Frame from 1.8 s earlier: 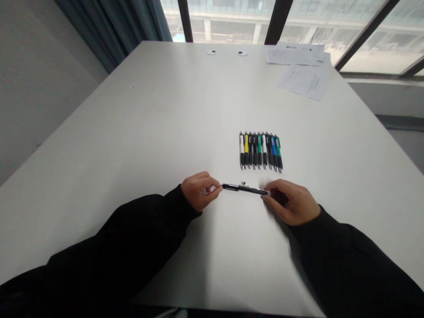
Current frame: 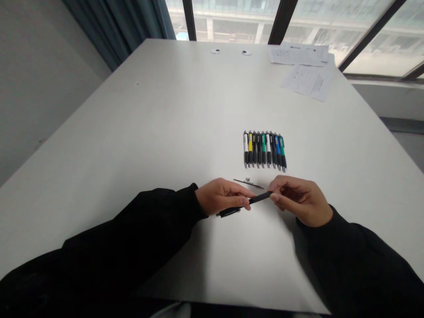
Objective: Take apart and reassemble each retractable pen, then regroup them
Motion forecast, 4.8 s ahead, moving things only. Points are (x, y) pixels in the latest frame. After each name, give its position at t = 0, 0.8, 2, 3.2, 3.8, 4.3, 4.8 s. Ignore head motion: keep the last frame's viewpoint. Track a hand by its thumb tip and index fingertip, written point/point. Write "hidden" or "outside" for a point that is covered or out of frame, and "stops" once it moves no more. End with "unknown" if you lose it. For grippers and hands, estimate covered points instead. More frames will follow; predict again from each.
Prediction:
black retractable pen: (245, 204) (240, 215) (238, 225) (238, 219) (239, 218) (241, 215) (244, 214)
thin ink refill: (248, 184) (263, 177) (272, 195) (263, 198) hidden hidden hidden
left hand: (252, 203)/(256, 200) (246, 215)/(249, 205) (242, 232)/(251, 220) (247, 224)/(252, 215) (248, 222)/(253, 213) (249, 221)/(255, 211) (249, 218)/(255, 208)
right hand: (271, 195)/(270, 196) (276, 188)/(278, 188) (289, 177)/(287, 177) (270, 192)/(269, 193) (264, 195)/(264, 197) (265, 195)/(263, 190) (255, 189)/(254, 183)

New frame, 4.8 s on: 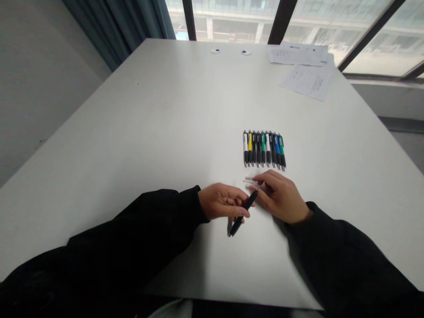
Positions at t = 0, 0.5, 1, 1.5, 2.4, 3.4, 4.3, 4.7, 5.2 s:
black retractable pen: (243, 213) (240, 217) (237, 218) (237, 219) (241, 215) (238, 217) (235, 219) (235, 220) (232, 221)
small pen spring: (249, 182) (257, 190) (265, 187) (260, 195) hidden hidden hidden hidden hidden
silver pen tip cone: (247, 178) (247, 178) (247, 178) (247, 178) (247, 178) (257, 192) (255, 199) (257, 201) (251, 208)
left hand: (248, 216)/(254, 207) (246, 220)/(250, 211) (244, 222)/(248, 213) (245, 223)/(249, 214) (246, 215)/(250, 210) (245, 216)/(248, 213) (246, 217)/(247, 216) stops
right hand: (255, 188)/(253, 182) (260, 189)/(261, 191) (268, 188)/(265, 186) (264, 192)/(261, 191) (256, 190)/(252, 177) (259, 195)/(252, 192) (255, 198)/(258, 202) (256, 193)/(268, 210) (250, 196)/(260, 206)

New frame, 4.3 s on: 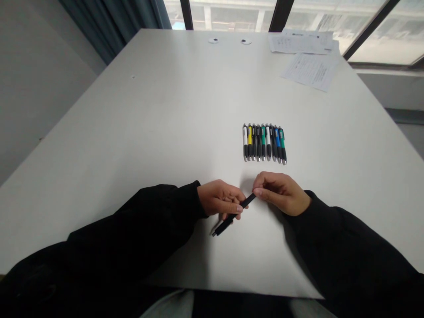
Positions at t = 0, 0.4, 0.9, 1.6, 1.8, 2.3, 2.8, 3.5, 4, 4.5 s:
black retractable pen: (235, 213) (235, 214) (232, 216) (248, 175) (251, 188) (249, 191) (232, 143) (239, 141) stops
silver pen tip cone: (255, 193) (258, 195) (251, 202) (242, 211) (239, 213) (237, 214) hidden hidden (239, 156) (239, 156)
left hand: (246, 211)/(247, 211) (247, 213)/(246, 211) (245, 212)/(244, 210) (244, 184)/(238, 179) (255, 206)/(245, 193) (255, 206)/(248, 195) (232, 155)/(229, 143) (242, 142)/(241, 140) (213, 243)/(238, 197) (217, 241)/(241, 196)
right hand: (255, 193)/(259, 196) (256, 187)/(269, 204) (250, 191)/(261, 200) (264, 166)/(258, 165) (265, 156)/(254, 164) (261, 161)/(252, 164) (252, 174)/(250, 165) (242, 182)/(242, 187) (265, 229)/(256, 191) (266, 237)/(254, 190)

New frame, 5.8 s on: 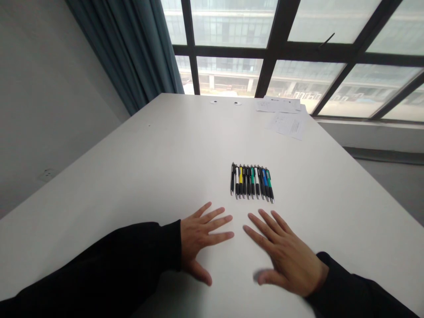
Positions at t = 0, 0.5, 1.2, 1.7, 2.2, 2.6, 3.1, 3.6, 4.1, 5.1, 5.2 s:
black retractable pen: (232, 178) (232, 178) (232, 178) (232, 175) (230, 175) (225, 172) (199, 169) (188, 172) (186, 173) (186, 180) (186, 178)
bunch of white, yellow, black and green pens: (246, 181) (246, 181) (246, 181) (245, 181) (244, 181) (239, 177) (210, 174) (200, 178) stops
pair of black and blue pens: (264, 183) (264, 183) (264, 183) (262, 178) (265, 179) (266, 178) (264, 180) (218, 176) (215, 176) stops
green pen with black grip: (270, 185) (270, 185) (270, 185) (269, 181) (271, 182) (271, 179) (272, 179) (225, 173) (221, 174) (220, 179) (220, 178)

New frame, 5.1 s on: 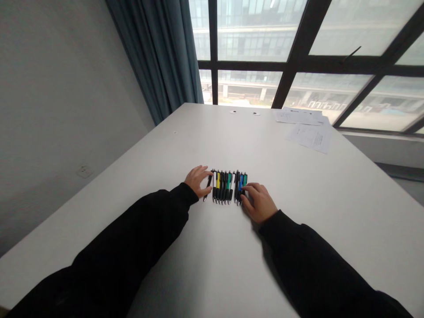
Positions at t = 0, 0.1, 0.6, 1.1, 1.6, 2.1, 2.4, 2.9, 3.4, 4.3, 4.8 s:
left hand: (209, 187)/(211, 175) (209, 186)/(211, 174) (215, 184)/(214, 171) (227, 264)/(236, 233) (243, 314)/(258, 251) (244, 311)/(258, 247) unknown
right hand: (243, 195)/(240, 189) (243, 195)/(241, 188) (243, 195)/(240, 189) (252, 217)/(249, 205) (276, 305)/(264, 248) (280, 317)/(265, 246) (280, 311)/(265, 245) (278, 300)/(265, 246) (278, 297)/(265, 245) (247, 207)/(243, 202) (258, 198)/(257, 199)

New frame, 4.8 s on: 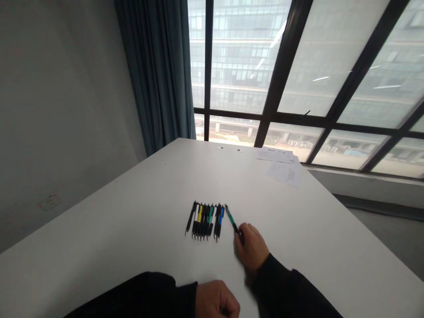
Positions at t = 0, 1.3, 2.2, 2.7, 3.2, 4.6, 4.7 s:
green pen with black grip: (233, 223) (211, 254) (212, 253) (211, 246) stops
right hand: (238, 234)/(237, 234) (237, 248)/(239, 272) (240, 246)/(238, 273) (235, 256)/(235, 267) unknown

